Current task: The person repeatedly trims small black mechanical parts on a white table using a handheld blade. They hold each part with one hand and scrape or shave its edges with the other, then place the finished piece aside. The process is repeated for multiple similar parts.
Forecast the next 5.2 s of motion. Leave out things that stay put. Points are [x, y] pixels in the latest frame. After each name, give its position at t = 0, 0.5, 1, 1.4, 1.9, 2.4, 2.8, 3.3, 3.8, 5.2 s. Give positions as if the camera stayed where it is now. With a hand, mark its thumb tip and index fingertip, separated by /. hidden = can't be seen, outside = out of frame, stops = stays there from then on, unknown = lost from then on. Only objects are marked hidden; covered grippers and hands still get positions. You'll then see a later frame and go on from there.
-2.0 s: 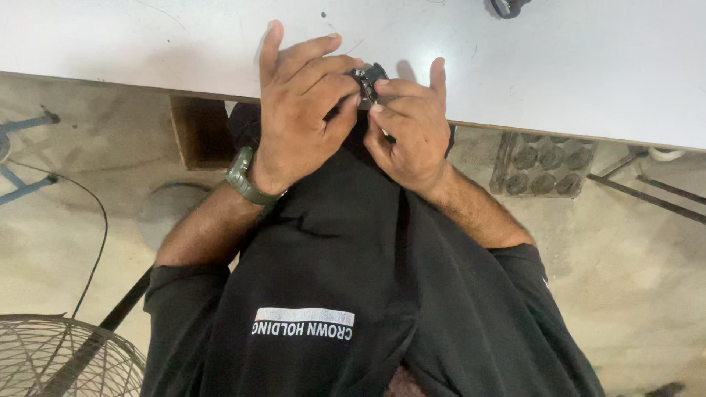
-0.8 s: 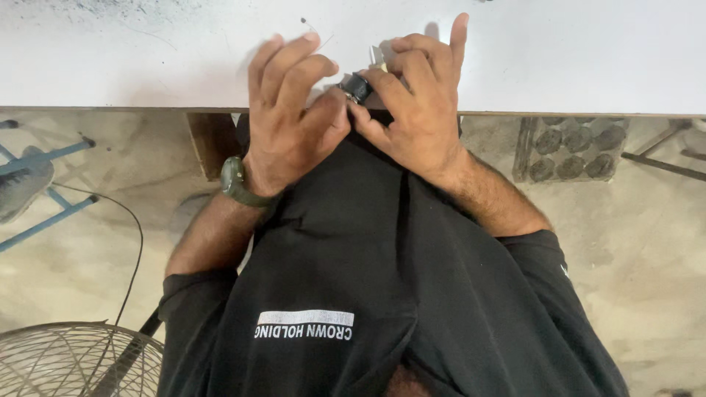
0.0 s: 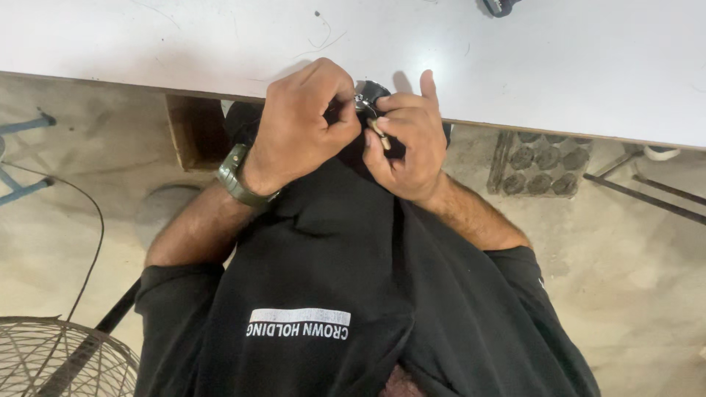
small blade with cream handle: [376, 128] [396, 121] [437, 58] [398, 62] [399, 116] [387, 121] [385, 126] [385, 127] [409, 94] [384, 118]
small black round part: [370, 96] [384, 86] [477, 4] stops
small black round part: hidden hidden outside [381, 92] [371, 78] [371, 83] [374, 85] [371, 83] [371, 82] [374, 89]
left hand: [352, 102]/[343, 99] [366, 84]/[355, 75] [371, 9]/outside [359, 102]/[377, 75] [354, 96]/[351, 91] [354, 97]/[352, 96] [358, 97]/[354, 96] [351, 94]/[354, 91] [347, 92]/[348, 75] [357, 99]/[344, 96]
right hand: [372, 127]/[382, 123] [393, 105]/[398, 100] [432, 83]/[424, 67] [373, 104]/[386, 77] [387, 114]/[395, 107] [380, 112]/[383, 109] [375, 114]/[381, 111] [380, 110]/[380, 115] [394, 107]/[393, 97] [380, 122]/[394, 114]

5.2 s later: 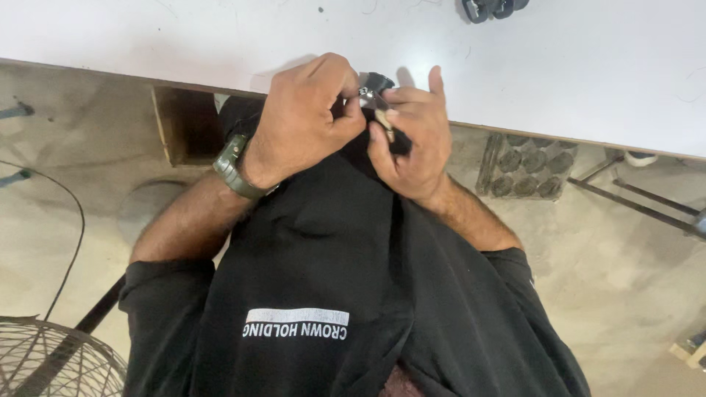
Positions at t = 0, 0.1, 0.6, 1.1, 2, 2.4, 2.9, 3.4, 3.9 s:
small blade with cream handle: [382, 117] [382, 126] [445, 85] [419, 61] [391, 47] [390, 44] [380, 113] [385, 118] [385, 120]
small black round part: [374, 88] [371, 90] [445, 44] [504, 36] stops
left hand: [355, 98]/[343, 94] [358, 99]/[346, 94] [391, 58]/[391, 41] unknown
right hand: [377, 122]/[392, 114] [376, 120]/[383, 117] [432, 79]/[437, 73] [416, 93]/[407, 73] [384, 101]/[383, 67] [387, 98]/[381, 63] [376, 117]/[390, 109] [377, 112]/[384, 105] [377, 113]/[384, 112]

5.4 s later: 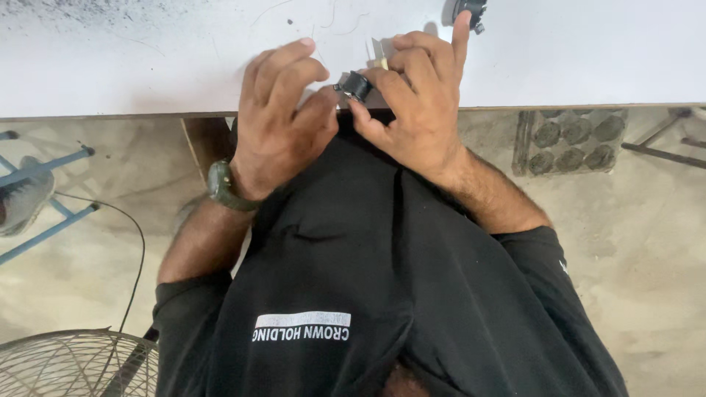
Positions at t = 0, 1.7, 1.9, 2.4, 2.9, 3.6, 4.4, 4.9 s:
small blade with cream handle: [382, 57] [394, 56] [382, 41] [380, 48] [388, 51] [394, 89] [375, 114] [365, 112]
small black round part: [354, 86] outside stops
small black round part: hidden outside [339, 70] [357, 82] [362, 83] [353, 80] [356, 75] [354, 72]
left hand: [326, 98]/[330, 94] [312, 2]/outside [357, 80]/[328, 55] [338, 101]/[326, 100] [342, 113]/[347, 102] [338, 95]/[334, 90] [345, 94]/[345, 93] [335, 90]/[334, 89]
right hand: [365, 105]/[370, 75] [400, 85]/[382, 72] [371, 99]/[364, 61] [360, 100]/[366, 65] [365, 102]/[374, 67] [382, 103]/[382, 94] [366, 106]/[370, 102] [366, 111]/[368, 112]

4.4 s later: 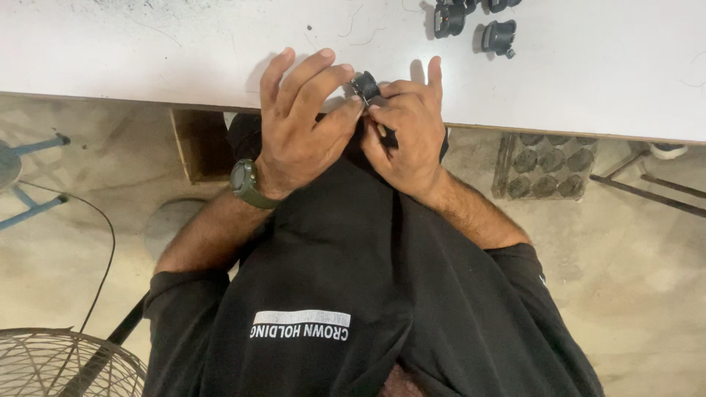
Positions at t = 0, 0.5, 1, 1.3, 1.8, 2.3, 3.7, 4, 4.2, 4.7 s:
small blade with cream handle: [378, 125] [369, 122] [374, 121] [398, 77] [387, 66] [381, 71] [386, 67] [450, 53] [399, 61] [388, 39]
small black round part: [365, 86] [363, 83] [362, 83] [363, 79] [356, 89] [357, 94] [432, 25] [482, 1] stops
small black round part: hidden hidden hidden hidden hidden hidden hidden outside [348, 67] [352, 66]
left hand: [352, 103]/[354, 102] [342, 98]/[343, 97] [345, 96]/[344, 95] [343, 98]/[338, 71] [324, 95]/[325, 94] [337, 95]/[331, 91] unknown
right hand: [370, 116]/[375, 113] [369, 121]/[373, 122] [368, 104]/[369, 109] [385, 99]/[386, 87] [362, 107]/[370, 79] [362, 110]/[368, 83] [399, 81]/[395, 76] [446, 64]/[448, 56] [380, 108]/[385, 76] [351, 99]/[372, 49]

